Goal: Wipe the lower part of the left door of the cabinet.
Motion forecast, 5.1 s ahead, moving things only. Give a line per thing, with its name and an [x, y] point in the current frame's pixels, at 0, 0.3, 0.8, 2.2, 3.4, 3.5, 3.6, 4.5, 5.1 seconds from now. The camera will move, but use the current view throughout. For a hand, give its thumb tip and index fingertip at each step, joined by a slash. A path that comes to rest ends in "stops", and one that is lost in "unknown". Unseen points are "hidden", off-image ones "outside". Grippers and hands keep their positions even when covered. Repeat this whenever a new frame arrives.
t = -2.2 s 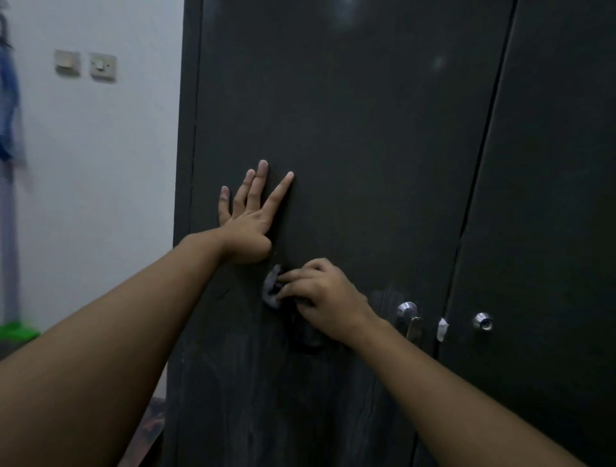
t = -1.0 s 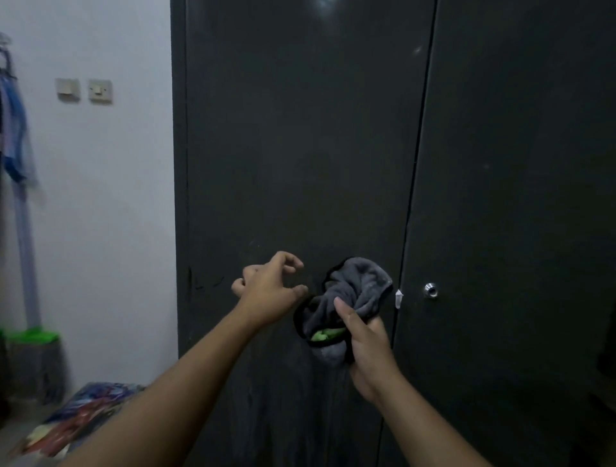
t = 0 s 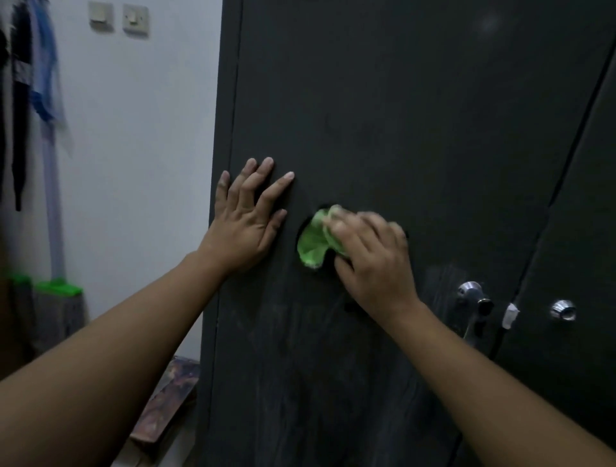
grey and green microfiber cloth: [332, 241] [291, 266] [348, 215] [408, 333] [496, 290] [498, 299] [498, 300] [471, 402] [391, 331]
left hand: [282, 212]/[285, 175] [269, 215]/[287, 172] [274, 215]/[287, 172] [364, 244]/[361, 185] [364, 245]/[362, 184] [364, 245]/[362, 184] [364, 244]/[362, 185] [367, 247]/[363, 186] [370, 246]/[365, 186]
right hand: [343, 249]/[329, 218] [302, 269]/[285, 252] [356, 223]/[344, 196] [410, 332]/[398, 325] [514, 293]/[495, 280] [514, 296]/[496, 282] [514, 296]/[497, 285] [473, 370]/[459, 357] [401, 313]/[391, 297]

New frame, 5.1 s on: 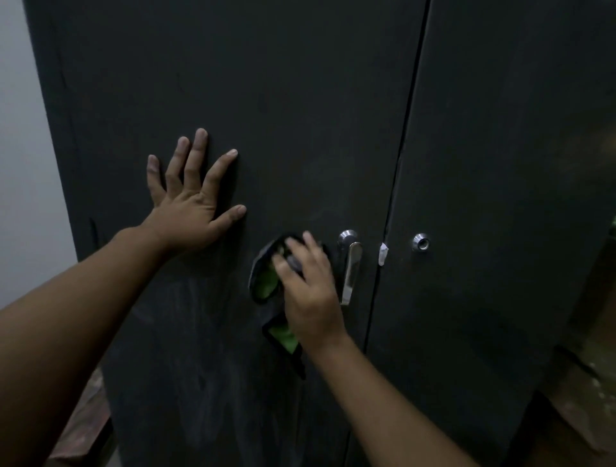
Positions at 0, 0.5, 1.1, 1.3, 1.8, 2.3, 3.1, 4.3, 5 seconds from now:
grey and green microfiber cloth: [282, 286] [289, 284] [296, 284] [277, 293] [255, 282] [268, 265] [169, 283] [141, 253] [139, 320]
left hand: [247, 210]/[236, 150] [244, 210]/[235, 150] [244, 211]/[234, 151] [244, 210]/[234, 151] [243, 209]/[233, 149] [239, 195]/[234, 149] [188, 214]/[163, 217] [158, 239]/[145, 206] [159, 310]/[165, 285]
right hand: [290, 269]/[279, 256] [301, 293]/[310, 260] [298, 293]/[306, 262] [279, 305]/[265, 277] [249, 294]/[228, 281] [269, 265]/[243, 249] [192, 230]/[176, 222] [210, 207]/[188, 156] [209, 228]/[176, 195]

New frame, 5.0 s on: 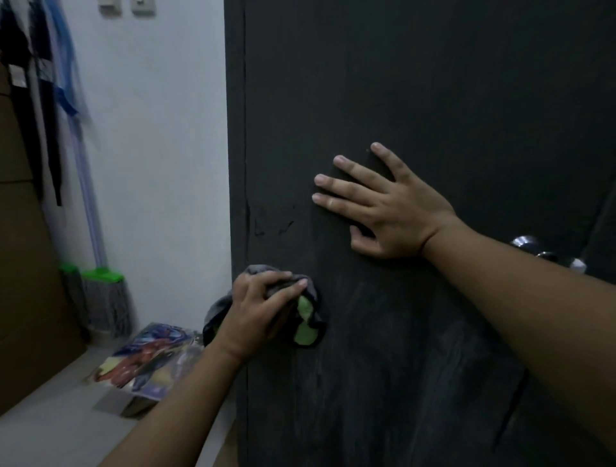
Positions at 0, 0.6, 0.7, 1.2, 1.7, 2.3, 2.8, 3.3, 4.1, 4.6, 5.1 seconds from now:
grey and green microfiber cloth: [274, 305] [288, 351] [282, 323] [265, 331] [260, 315] [253, 300] [257, 301] [307, 317] [323, 286] [358, 326] [394, 349]
left hand: [291, 299]/[299, 274] [292, 345]/[296, 317] [275, 310]/[279, 286] [252, 330]/[244, 307] [245, 312]/[242, 298] [236, 299]/[235, 286] [243, 295]/[239, 285] [308, 303]/[304, 285] [332, 280]/[334, 244] [379, 321]/[402, 298] [423, 360]/[456, 330]
right hand: [351, 220]/[323, 183] [337, 254]/[310, 216] [337, 253]/[310, 216] [336, 252]/[308, 215] [336, 253]/[309, 216] [334, 253]/[310, 216] [335, 252]/[310, 215] [337, 245]/[311, 215] [413, 224]/[387, 186] stops

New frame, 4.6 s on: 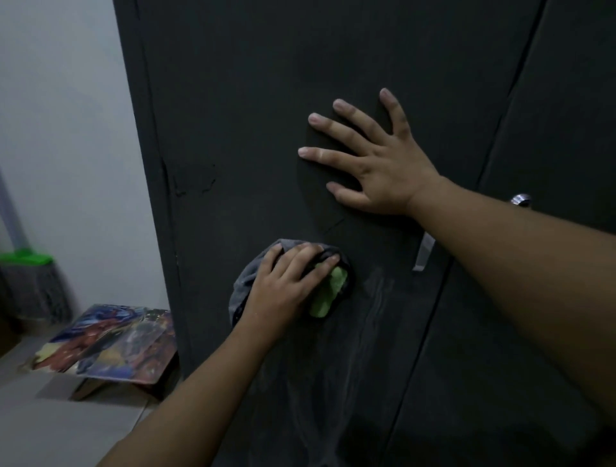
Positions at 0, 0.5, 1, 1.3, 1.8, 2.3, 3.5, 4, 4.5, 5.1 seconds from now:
grey and green microfiber cloth: [289, 279] [324, 298] [337, 311] [306, 293] [255, 309] [253, 362] [270, 308] [274, 303] [282, 316] [304, 347]
left hand: [308, 273]/[328, 250] [349, 304]/[377, 275] [364, 320]/[396, 301] [321, 296]/[340, 267] [259, 315]/[265, 285] [267, 369]/[279, 341] [279, 321]/[285, 286] [270, 306]/[281, 276] [274, 330]/[284, 288] [295, 325]/[280, 289]
right hand: [330, 178]/[305, 137] [329, 179]/[306, 137] [329, 182]/[305, 138] [328, 181]/[304, 137] [320, 199]/[306, 144] [316, 245]/[285, 214] [313, 244]/[283, 213] [313, 243]/[285, 212] [313, 245]/[284, 213] [315, 363]/[299, 308]

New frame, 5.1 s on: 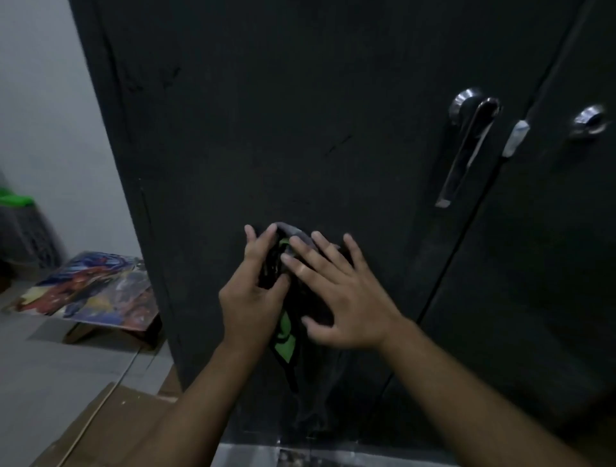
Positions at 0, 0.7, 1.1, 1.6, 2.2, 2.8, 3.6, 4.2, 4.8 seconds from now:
grey and green microfiber cloth: [294, 294] [342, 319] [356, 328] [381, 333] [406, 331] [433, 346] [333, 316] [300, 323] [260, 318]
left hand: [285, 269]/[266, 224] [261, 294]/[246, 245] [266, 292]/[247, 245] [269, 291]/[246, 245] [268, 289]/[247, 244] [267, 290]/[246, 244] [267, 290]/[245, 244] [225, 294]/[230, 252] [170, 282]/[136, 251]
right hand: [306, 312]/[289, 249] [338, 304]/[325, 290] [356, 313]/[342, 299] [377, 325]/[363, 310] [406, 320]/[394, 305] [441, 328]/[432, 310] [329, 311]/[311, 297] [286, 315]/[271, 304] [255, 308]/[235, 288]

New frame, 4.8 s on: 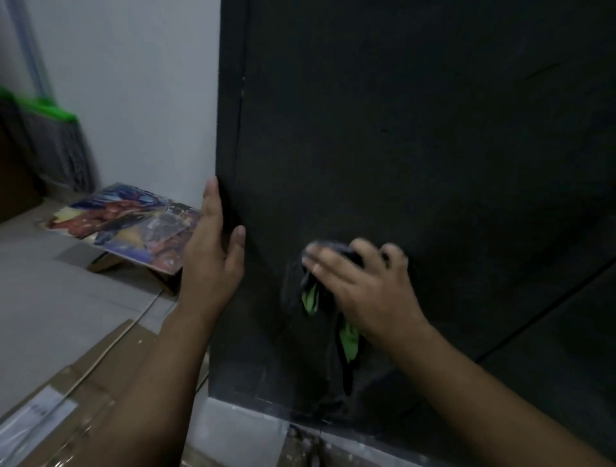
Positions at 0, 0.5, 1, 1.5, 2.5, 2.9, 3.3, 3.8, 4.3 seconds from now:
grey and green microfiber cloth: [337, 289] [299, 253] [248, 266] [238, 271] [307, 316] [281, 252] [296, 289] [258, 293] [318, 276]
left hand: [239, 224]/[209, 179] [217, 236]/[216, 196] [187, 244]/[210, 223] [226, 255]/[207, 252] [319, 324]/[310, 302] [296, 248]/[276, 241] [307, 295]/[304, 276] [269, 283]/[251, 278] [330, 285]/[322, 264]
right hand: [332, 275]/[312, 248] [301, 229]/[283, 209] [251, 277]/[218, 240] [248, 263]/[241, 236] [359, 231]/[333, 193] [357, 232]/[330, 192] [356, 231]/[330, 192] [353, 245]/[323, 207] [353, 245]/[323, 213]

